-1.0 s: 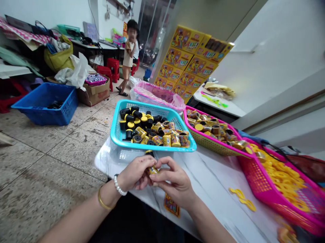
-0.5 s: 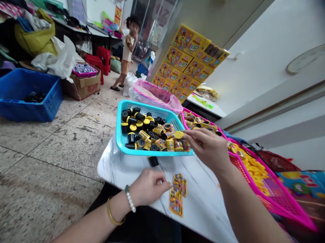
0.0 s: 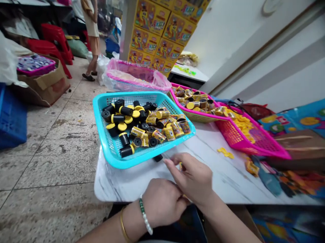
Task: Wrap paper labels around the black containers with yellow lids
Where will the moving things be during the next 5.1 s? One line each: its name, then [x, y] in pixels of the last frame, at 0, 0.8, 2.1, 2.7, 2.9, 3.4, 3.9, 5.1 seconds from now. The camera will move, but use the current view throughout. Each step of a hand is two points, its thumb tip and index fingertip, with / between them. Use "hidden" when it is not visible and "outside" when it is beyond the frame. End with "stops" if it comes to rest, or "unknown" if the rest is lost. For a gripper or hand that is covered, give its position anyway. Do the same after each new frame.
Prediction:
black container with yellow lid: [158, 158] [208, 170] stops
yellow printed label sleeve: [191, 191] [192, 190] [204, 206] [203, 202] [202, 206] [197, 204] [196, 197] [202, 202]
left hand: [189, 201]/[183, 203] [188, 189]/[187, 187] [206, 210]/[205, 214] [208, 209]/[199, 209] [206, 212]/[197, 213] [195, 206]/[197, 208] [195, 207]/[198, 206] [200, 208]/[198, 215]
right hand: [166, 159]/[173, 165] [205, 174]/[209, 166] [207, 204]/[203, 218] [205, 208]/[207, 221] [204, 213]/[206, 224] [198, 206]/[204, 224] [198, 204]/[203, 215] [206, 210]/[201, 207]

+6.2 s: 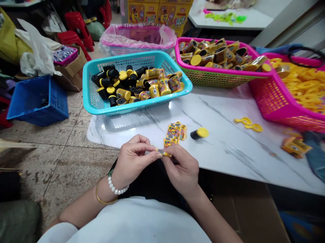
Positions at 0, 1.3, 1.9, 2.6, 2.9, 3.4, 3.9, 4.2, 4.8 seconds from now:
black container with yellow lid: [200, 134] [184, 144] [185, 122] [163, 121] [163, 121] [164, 124] [165, 127] [164, 127] [166, 127]
yellow printed label sleeve: [166, 153] [165, 142] [176, 121] [160, 120] [160, 119] [162, 123] [163, 125] [161, 125] [163, 127]
left hand: [161, 153]/[160, 152] [166, 140]/[158, 141] [175, 115]/[171, 110] [173, 121]/[169, 120] [170, 115]/[165, 120] [168, 111]/[163, 120] [170, 112]/[165, 125] [170, 109]/[165, 126] [171, 116]/[165, 125]
right hand: [160, 153]/[160, 157] [184, 144]/[185, 137] [179, 130]/[186, 117] [170, 125]/[168, 117] [168, 126]/[168, 119] [167, 127]/[165, 120] [168, 130]/[170, 126] [167, 130]/[166, 125] [170, 124]/[169, 123]

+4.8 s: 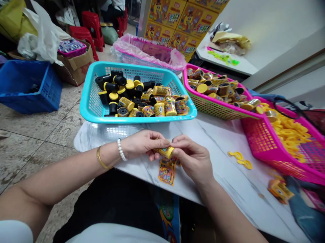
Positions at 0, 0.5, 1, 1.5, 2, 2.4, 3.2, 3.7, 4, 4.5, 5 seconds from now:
black container with yellow lid: [167, 151] [166, 152] [166, 154] [163, 145] [164, 110] [159, 107] hidden hidden hidden hidden hidden
yellow printed label sleeve: [164, 151] [164, 151] [165, 152] [162, 140] [163, 111] [157, 107] hidden hidden hidden hidden hidden
black container with yellow lid: hidden hidden hidden hidden hidden hidden hidden hidden hidden [96, 92] [118, 144]
left hand: [177, 144]/[165, 148] [174, 143]/[164, 148] [178, 143]/[163, 152] [174, 138]/[163, 150] [171, 133]/[163, 141] [171, 137]/[162, 143] [122, 120]/[128, 109] [115, 119]/[121, 107] [115, 119]/[120, 111] [105, 92]/[109, 90] [127, 141]/[132, 133]
right hand: [172, 150]/[170, 147] [171, 152]/[172, 150] [170, 159]/[174, 157] [166, 157]/[153, 156] [173, 107]/[164, 105] [162, 102]/[162, 100] [136, 93]/[136, 93] [123, 90]/[124, 70] [119, 99]/[117, 76] [110, 98]/[110, 79] [115, 84]/[113, 77]

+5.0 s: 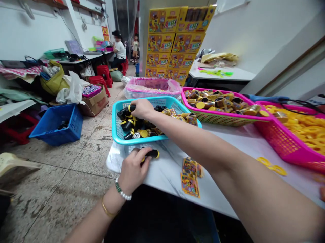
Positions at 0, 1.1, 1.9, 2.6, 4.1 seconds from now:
black container with yellow lid: [132, 108] [174, 150] stops
yellow printed label sleeve: hidden [190, 168] [170, 178] [165, 192] [153, 189]
black container with yellow lid: [142, 160] [141, 167] [148, 159] stops
left hand: [149, 157]/[152, 150] [146, 168]/[146, 159] [166, 181]/[165, 186] [156, 186]/[157, 191] [152, 193]/[151, 194]
right hand: [133, 113]/[130, 108] [195, 167]/[191, 162] [175, 184]/[175, 174] [168, 185]/[171, 205] [168, 153]/[165, 143]

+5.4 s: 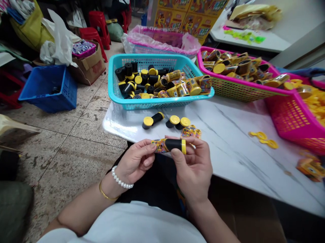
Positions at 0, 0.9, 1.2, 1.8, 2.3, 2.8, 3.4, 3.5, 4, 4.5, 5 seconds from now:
black container with yellow lid: [175, 145] [160, 151] [159, 155] [163, 157] [158, 148] [161, 147] [162, 151] [161, 154] [163, 157] [166, 134] [159, 136]
yellow printed label sleeve: [160, 146] [155, 149] [156, 152] [160, 154] [156, 146] [160, 147] [158, 149] [160, 153] [162, 155] [160, 144] [158, 136]
left hand: [160, 146]/[153, 146] [169, 160]/[163, 151] [165, 151]/[161, 151] [164, 143]/[161, 151] [161, 138]/[156, 148] [166, 154]/[165, 143] [166, 142]/[161, 147] [164, 138]/[161, 144] [167, 142]/[170, 149] [163, 121]/[166, 128] [160, 138]/[157, 122]
right hand: [172, 149]/[183, 143] [167, 160]/[167, 149] [165, 161]/[164, 152] [167, 158]/[165, 151] [162, 158]/[168, 145] [164, 151]/[164, 148] [162, 152]/[162, 142] [163, 156]/[163, 147] [167, 155]/[166, 154] [157, 135]/[148, 123] [163, 139]/[152, 129]

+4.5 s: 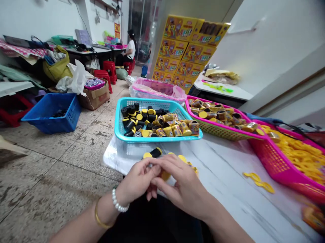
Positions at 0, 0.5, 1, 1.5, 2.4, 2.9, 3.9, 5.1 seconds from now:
black container with yellow lid: [164, 174] [157, 174] [187, 115] [172, 117] stops
yellow printed label sleeve: [158, 185] [156, 174] [164, 142] [170, 118] stops
black container with yellow lid: [147, 157] [147, 157] [147, 157] [150, 161] [154, 160] [154, 160] [154, 160] [164, 178]
yellow printed label sleeve: hidden hidden hidden [184, 173] [178, 179] [180, 188] [158, 187] [149, 174]
left hand: [162, 164]/[164, 167] [159, 178]/[155, 158] [147, 161]/[144, 148] [149, 165]/[151, 157] [173, 187]/[170, 186] [174, 189]/[173, 192] [158, 191]/[157, 191] [150, 173]/[145, 174]
right hand: [157, 176]/[149, 164] [161, 179]/[151, 168] [185, 114]/[183, 112] [196, 173]/[193, 172] [181, 179]/[179, 181] [183, 196]/[186, 184] [159, 192]/[161, 210] [162, 177]/[164, 172]

